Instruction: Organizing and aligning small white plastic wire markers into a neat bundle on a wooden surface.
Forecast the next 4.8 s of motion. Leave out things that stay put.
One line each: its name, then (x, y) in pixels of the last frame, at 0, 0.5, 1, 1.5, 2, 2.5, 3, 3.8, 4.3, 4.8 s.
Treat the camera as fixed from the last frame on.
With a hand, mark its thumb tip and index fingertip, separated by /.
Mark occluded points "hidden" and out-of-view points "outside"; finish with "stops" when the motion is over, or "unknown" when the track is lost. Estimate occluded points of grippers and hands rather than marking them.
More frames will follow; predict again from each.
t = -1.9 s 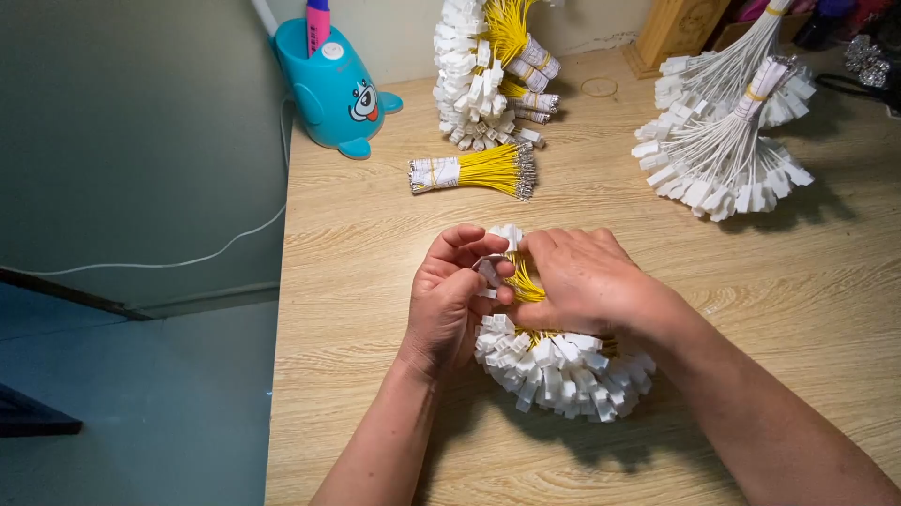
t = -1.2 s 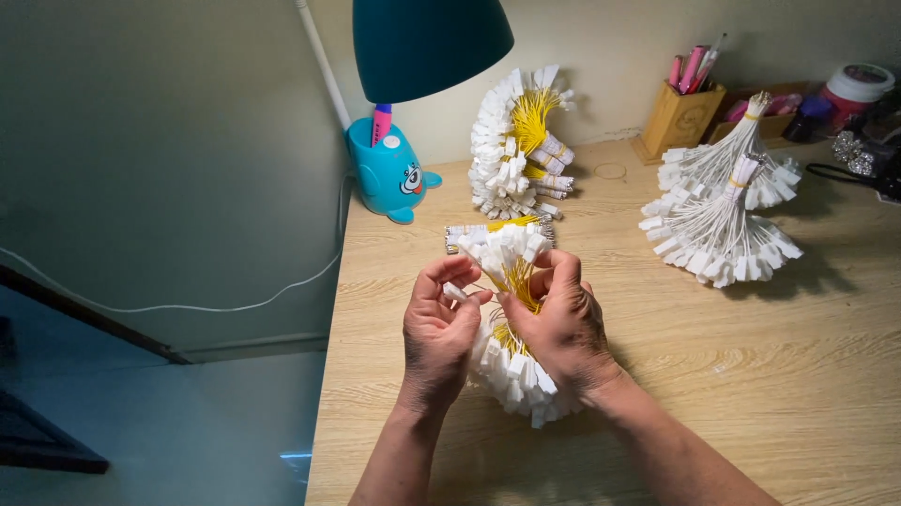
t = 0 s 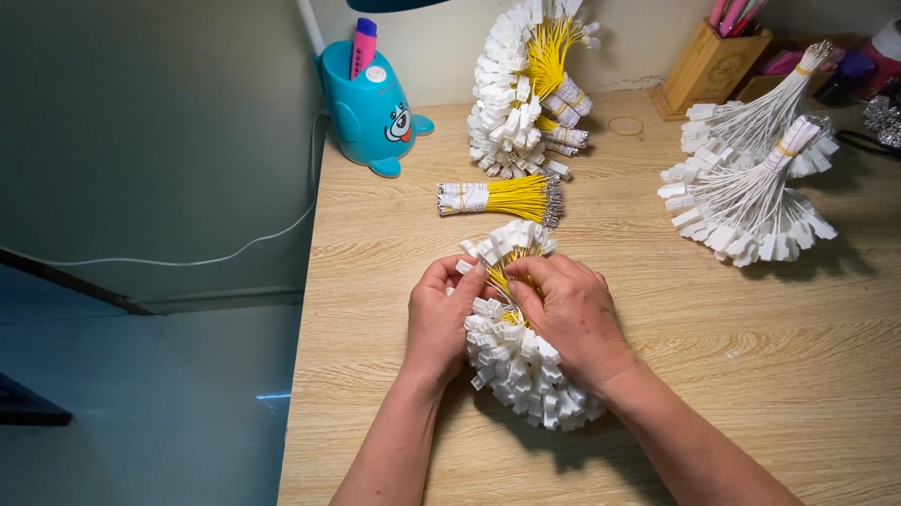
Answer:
bundle of yellow and white wires with white connectors: (524, 323) (529, 325) (538, 329) (557, 327) (554, 330) (551, 330) (558, 317) (563, 280) (566, 281) (566, 287)
left hand: (483, 267)/(477, 266) (483, 274)/(481, 267) (497, 269)/(493, 257) (522, 271)/(517, 256) (522, 276)/(512, 262) (517, 277)/(507, 262) (530, 266)/(519, 245) (498, 223)/(488, 215) (517, 224)/(510, 218) (516, 234)/(514, 225)
right hand: (510, 283)/(506, 273) (512, 291)/(520, 286) (530, 278)/(535, 285) (556, 273)/(553, 272) (560, 271)/(558, 267) (546, 288)/(547, 264) (554, 325)/(536, 300) (532, 347)/(508, 335) (541, 261)/(545, 254) (548, 235)/(550, 242)

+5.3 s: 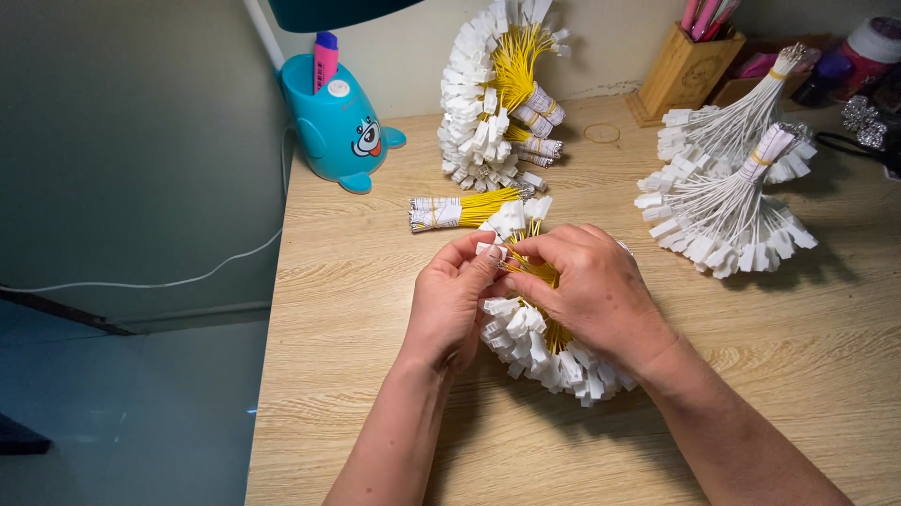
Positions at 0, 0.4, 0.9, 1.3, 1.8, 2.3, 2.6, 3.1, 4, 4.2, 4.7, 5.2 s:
bundle of yellow and white wires with white connectors: (543, 309) (550, 307) (553, 309) (554, 307) (558, 311) (554, 308) (546, 314) (529, 343) (526, 357) (528, 361) (533, 375) (534, 365)
left hand: (491, 250)/(489, 238) (502, 253)/(503, 237) (499, 252)/(502, 235) (494, 253)/(496, 229) (512, 255)/(509, 242) (495, 249)/(496, 247) (494, 252)/(497, 250) (476, 290)/(474, 269) (478, 293)/(467, 267) (483, 296)/(471, 271) (483, 306)/(469, 283) (486, 307)/(469, 280)
right hand: (510, 276)/(517, 254) (534, 255)/(532, 259) (525, 261)/(530, 265) (539, 252)/(529, 259) (537, 262)/(530, 265) (539, 253)/(540, 251) (518, 267)/(520, 260) (508, 291)/(510, 293) (502, 322)/(501, 319) (501, 335)/(501, 329) (488, 359)/(494, 360) (522, 314)/(526, 314)

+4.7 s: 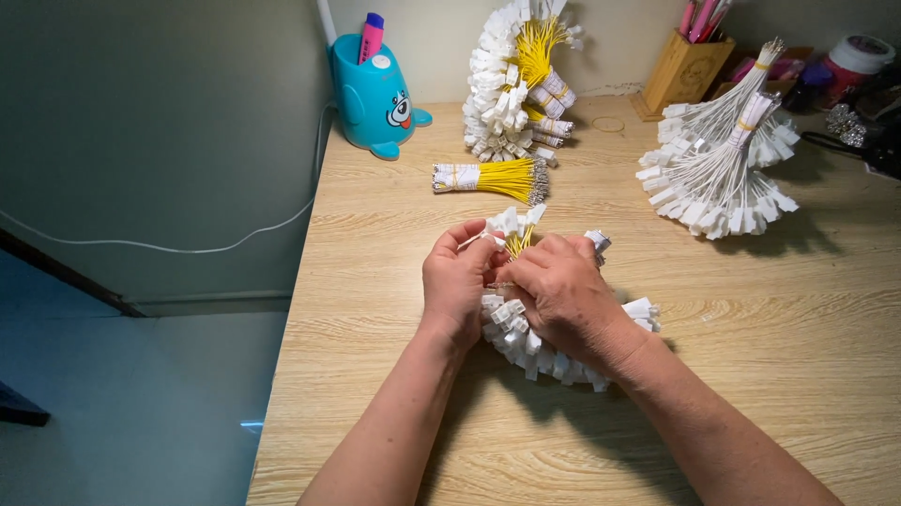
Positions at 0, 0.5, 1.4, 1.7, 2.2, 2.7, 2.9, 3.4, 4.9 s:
left hand: (497, 244)/(485, 228) (501, 241)/(486, 222) (497, 232)/(488, 224) (496, 232)/(487, 224) (499, 233)/(489, 227) (504, 235)/(493, 226) (504, 235)/(494, 226) (509, 239)/(499, 230) (512, 239)/(514, 222)
right hand: (500, 286)/(506, 287) (533, 249)/(536, 251) (534, 250)/(539, 254) (534, 249)/(539, 255) (531, 247)/(539, 253) (531, 245)/(539, 251) (531, 244)/(538, 249) (532, 243)/(539, 248) (507, 276)/(504, 274)

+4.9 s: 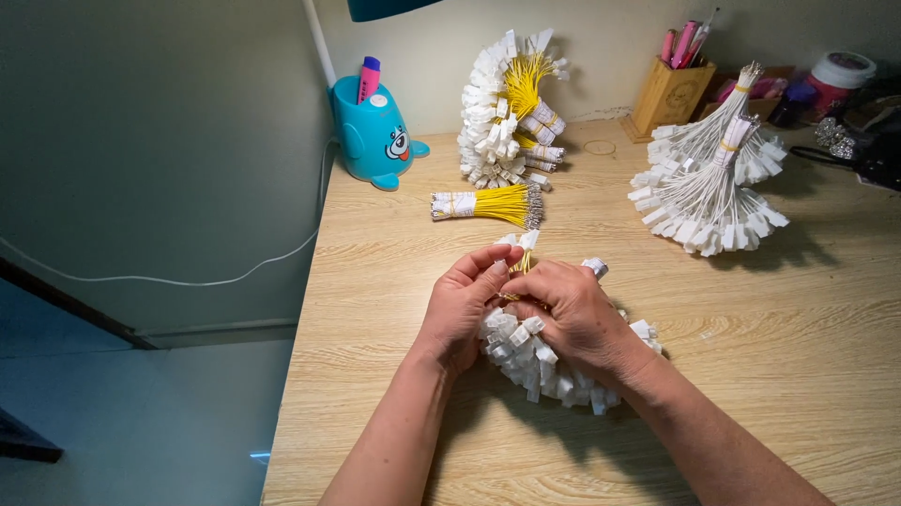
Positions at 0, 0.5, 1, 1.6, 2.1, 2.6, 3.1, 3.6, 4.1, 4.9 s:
bundle of yellow and white wires with white connectors: (542, 326) (551, 323) (549, 320) (544, 328) (548, 325) (544, 323) (536, 311) (538, 305) (542, 306) (552, 310)
left hand: (505, 262)/(507, 246) (521, 273)/(519, 256) (518, 263)/(514, 257) (496, 255)/(497, 255) (509, 264)/(506, 258) (501, 259)/(498, 252) (486, 246)/(484, 240) (491, 245)/(487, 239) (492, 251)/(486, 241) (505, 257)/(500, 246)
right hand: (501, 300)/(498, 298) (525, 283)/(525, 277) (530, 269)/(530, 269) (506, 317)/(506, 322) (524, 274)/(526, 268) (525, 277)/(527, 276) (523, 273)/(525, 276) (534, 260)/(540, 271) stops

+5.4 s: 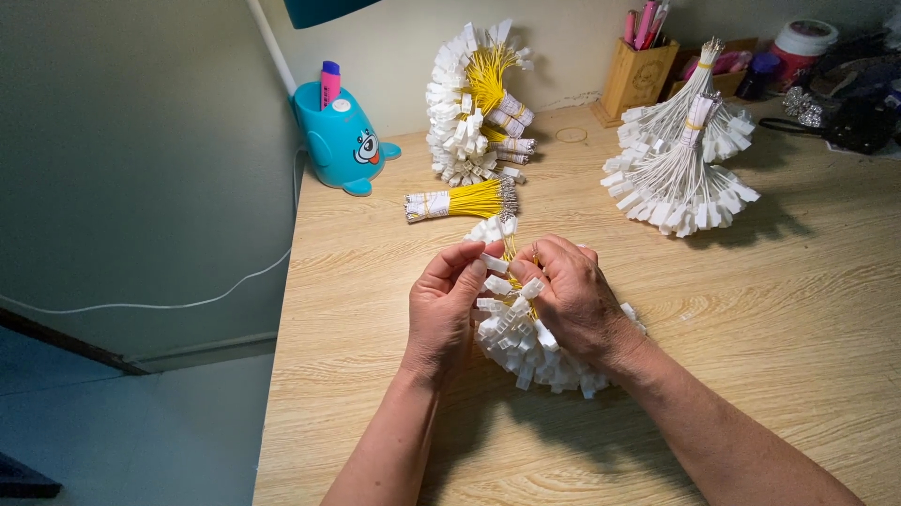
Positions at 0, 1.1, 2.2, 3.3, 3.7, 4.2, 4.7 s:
bundle of yellow and white wires with white connectors: (532, 309) (530, 311) (531, 312) (535, 293) (523, 292) (523, 268) (512, 266)
left hand: (485, 260)/(482, 246) (479, 264)/(477, 246) (487, 265)/(487, 246) (456, 281)/(417, 287) (454, 273)/(454, 273) (498, 268)/(438, 208) (473, 228)/(441, 214)
right hand: (510, 260)/(518, 278) (513, 265)/(511, 272) (513, 266)/(515, 276) (541, 243)/(531, 244) (525, 257)/(516, 258) (531, 235)/(521, 235) (522, 289)/(512, 290)

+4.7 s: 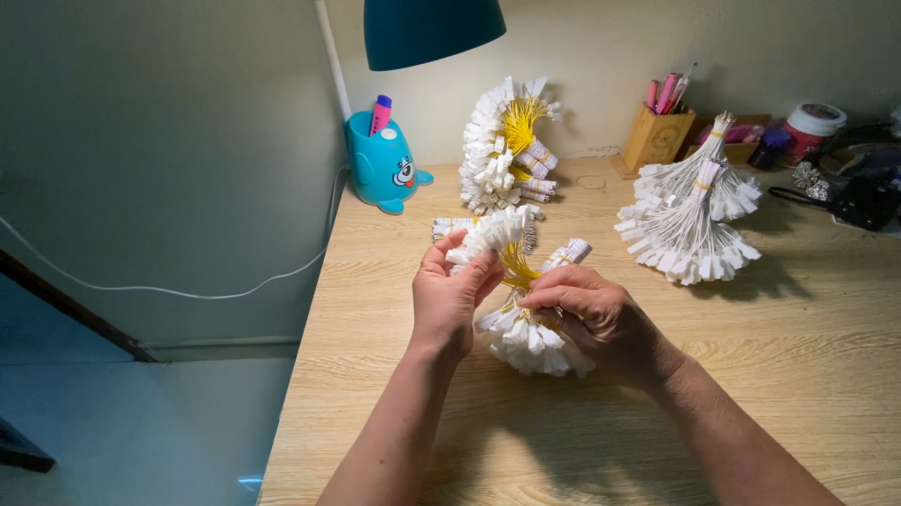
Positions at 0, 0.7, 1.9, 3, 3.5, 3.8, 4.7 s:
bundle of yellow and white wires with white connectors: (527, 288) (510, 275) (523, 297) (529, 294) (520, 298) (510, 298) (489, 302)
left hand: (495, 251)/(467, 236) (491, 220)/(461, 210) (461, 315)/(440, 309) (503, 317)/(502, 299) (542, 348)/(527, 315) (504, 305)/(510, 308) (473, 277)/(463, 274)
right hand: (534, 308)/(525, 308) (534, 281)/(521, 280) (542, 294)/(541, 292) (546, 288)/(545, 284) (534, 292)/(530, 287) (523, 294)/(514, 292) (518, 312)/(487, 281)

